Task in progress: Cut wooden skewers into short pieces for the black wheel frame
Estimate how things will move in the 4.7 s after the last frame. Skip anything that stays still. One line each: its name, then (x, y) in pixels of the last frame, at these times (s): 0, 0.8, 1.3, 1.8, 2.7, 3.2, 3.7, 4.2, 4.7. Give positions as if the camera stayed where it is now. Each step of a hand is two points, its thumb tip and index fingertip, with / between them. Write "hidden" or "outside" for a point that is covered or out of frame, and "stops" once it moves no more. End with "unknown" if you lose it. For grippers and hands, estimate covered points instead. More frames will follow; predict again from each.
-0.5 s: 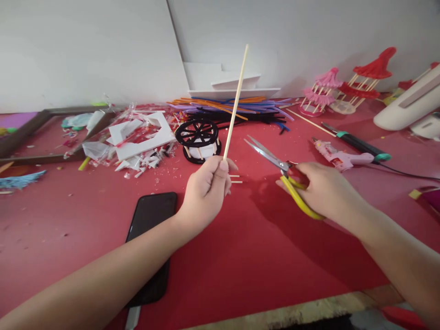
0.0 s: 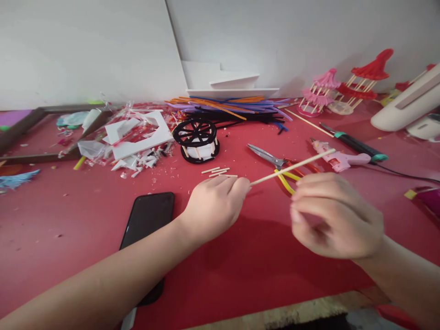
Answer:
long wooden skewer: (285, 170) (297, 197) (295, 197) (320, 185) (272, 192) (289, 206) (267, 206) (256, 190) (258, 174)
short wooden skewer piece: hidden hidden hidden (241, 172) hidden hidden hidden hidden (261, 202)
left hand: (243, 192)/(241, 194) (245, 202)/(244, 207) (246, 203)/(243, 206) (244, 175)/(247, 170) (257, 211)/(257, 209) (261, 213)/(252, 212) (263, 219)/(262, 218) (262, 211)/(262, 212) (259, 197)/(255, 201)
right hand: (293, 208)/(291, 208) (271, 203)/(269, 207) (271, 200)/(268, 202) (319, 156)/(312, 137) (266, 205)/(254, 204) (262, 212)/(261, 215) (271, 225)/(263, 225) (269, 217)/(260, 217) (258, 207)/(257, 211)

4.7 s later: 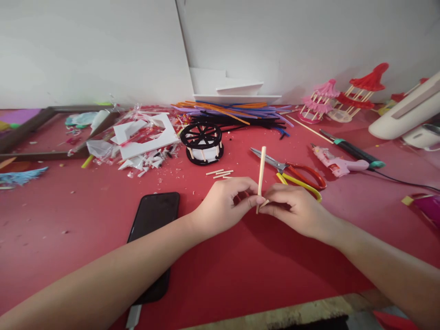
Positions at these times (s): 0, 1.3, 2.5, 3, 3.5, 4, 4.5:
scissors with red and yellow handles: (280, 167) (280, 167) (280, 167) (280, 167) (280, 168) (310, 179) (315, 209)
long wooden skewer: (261, 177) (265, 187) (262, 191) (262, 188) (265, 190) (265, 184) (267, 188)
left hand: (263, 199)/(258, 202) (258, 209)/(257, 208) (255, 209)/(255, 210) stops
right hand: (261, 208)/(260, 213) (254, 208)/(258, 215) (257, 209)/(257, 215) (256, 208)/(255, 212) (303, 183)/(297, 170) (318, 190)/(338, 186) (322, 220)/(334, 203)

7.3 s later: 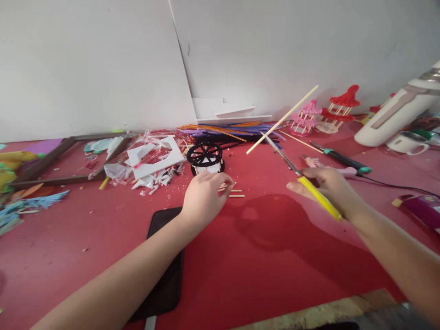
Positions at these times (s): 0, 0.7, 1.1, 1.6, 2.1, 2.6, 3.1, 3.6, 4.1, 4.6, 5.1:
scissors with red and yellow handles: (297, 171) (281, 198) (279, 206) (277, 205) (277, 203) (278, 204) (279, 206) (279, 206) (280, 208) (281, 211) (282, 213)
long wooden skewer: (282, 120) (260, 159) (285, 183) (279, 178) (282, 179) (286, 181) (292, 187) (292, 189) (295, 192) (296, 195) (299, 192)
left hand: (231, 187)/(232, 187) (241, 187)/(243, 190) (248, 202)/(257, 205) (252, 202)/(259, 206) (247, 202)/(257, 204) (247, 202)/(258, 202) (245, 203)/(258, 205) (241, 206)/(258, 207) (241, 210)/(258, 213) (253, 213)/(259, 222) (258, 212)/(259, 227)
right hand: (289, 187)/(315, 190) (280, 212)/(292, 206) (278, 218)/(284, 205) (282, 213)/(283, 208) (278, 211)/(288, 207) (278, 214)/(289, 208) (281, 216)/(286, 206) (280, 214)/(289, 207) (279, 217)/(290, 209) (278, 215)/(290, 207) (279, 219)/(292, 212)

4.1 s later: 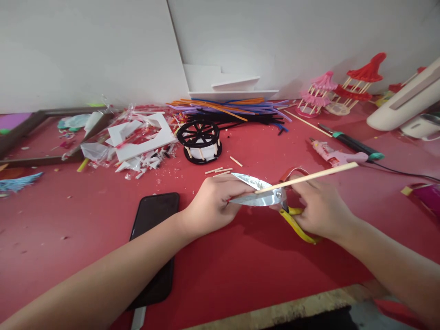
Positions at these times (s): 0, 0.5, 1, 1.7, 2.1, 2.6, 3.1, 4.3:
scissors with red and yellow handles: (280, 196) (281, 199) (282, 201) (278, 194) (282, 204) (292, 164) (283, 172) (285, 171)
long wooden skewer: (301, 180) (302, 183) (307, 179) (296, 172) (306, 181) (239, 129) (266, 161) (249, 178)
left hand: (237, 198)/(257, 202) (251, 201)/(258, 212) (257, 201)/(257, 217) (240, 197)/(262, 206) (265, 209)/(261, 231) (236, 164)/(240, 173) (243, 180)/(239, 186) (231, 185)/(234, 188)
right hand: (278, 205)/(291, 197) (278, 203)/(291, 196) (279, 208)/(293, 201) (272, 208)/(282, 190) (278, 213)/(287, 199) (289, 179)/(306, 179) (295, 184)/(303, 184) (255, 184)/(251, 186)

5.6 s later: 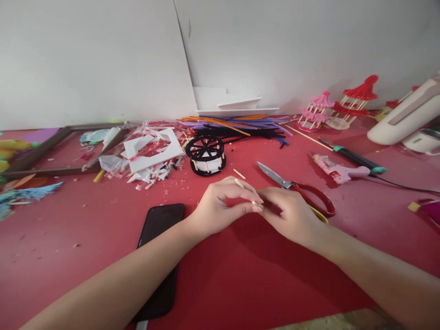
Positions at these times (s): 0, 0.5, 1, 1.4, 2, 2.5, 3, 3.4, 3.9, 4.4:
scissors with red and yellow handles: (287, 185) (287, 185) (287, 185) (287, 185) (287, 185) (287, 185) (287, 185) (286, 186) (316, 201) (300, 206)
long wooden skewer: (241, 185) (246, 191) (248, 188) (252, 188) (249, 190) (254, 191) (254, 190) (252, 188) (256, 191) (258, 196)
left hand: (260, 208)/(263, 204) (250, 196)/(262, 194) (246, 192)/(244, 155) (251, 193)/(259, 186) (253, 203)/(251, 203) (254, 204)/(254, 204) (251, 204)/(255, 204) (252, 203)/(253, 206) (253, 206)/(254, 206) (250, 206)/(254, 205)
right hand: (260, 205)/(253, 204) (264, 200)/(259, 186) (257, 202)/(254, 201) (254, 203)/(251, 203) (253, 203)/(252, 208) (252, 204)/(255, 209) (253, 204)/(254, 207) (304, 205)/(310, 200) (314, 214)/(333, 199) (302, 219)/(315, 200)

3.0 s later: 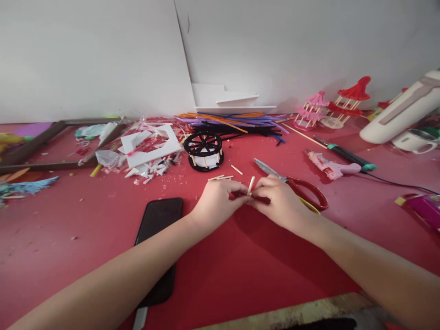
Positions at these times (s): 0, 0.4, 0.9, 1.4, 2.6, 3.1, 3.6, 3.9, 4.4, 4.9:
scissors with red and yellow handles: (283, 180) (282, 181) (309, 195) (294, 200) (294, 192) (290, 170) (279, 185) (278, 190) stops
long wooden skewer: (251, 185) (249, 183) (252, 186) (254, 191) (260, 178) (263, 141) (251, 160) (267, 174) (267, 174) (270, 178)
left hand: (247, 198)/(251, 198) (249, 198)/(249, 200) (249, 200)/(250, 200) (246, 201)/(251, 199) (248, 197)/(249, 197) (235, 177)/(233, 163) (243, 179)/(246, 187) (247, 190)/(251, 201) (243, 192)/(250, 207) (243, 192)/(255, 200)
right hand: (249, 199)/(250, 202) (299, 199)/(304, 195) (308, 208)/(326, 193) (296, 213)/(309, 194) (296, 201)/(312, 195) (284, 186)/(305, 184) (278, 202)/(289, 191) (274, 209)/(287, 196) (273, 205)/(284, 199) (271, 205)/(286, 197)

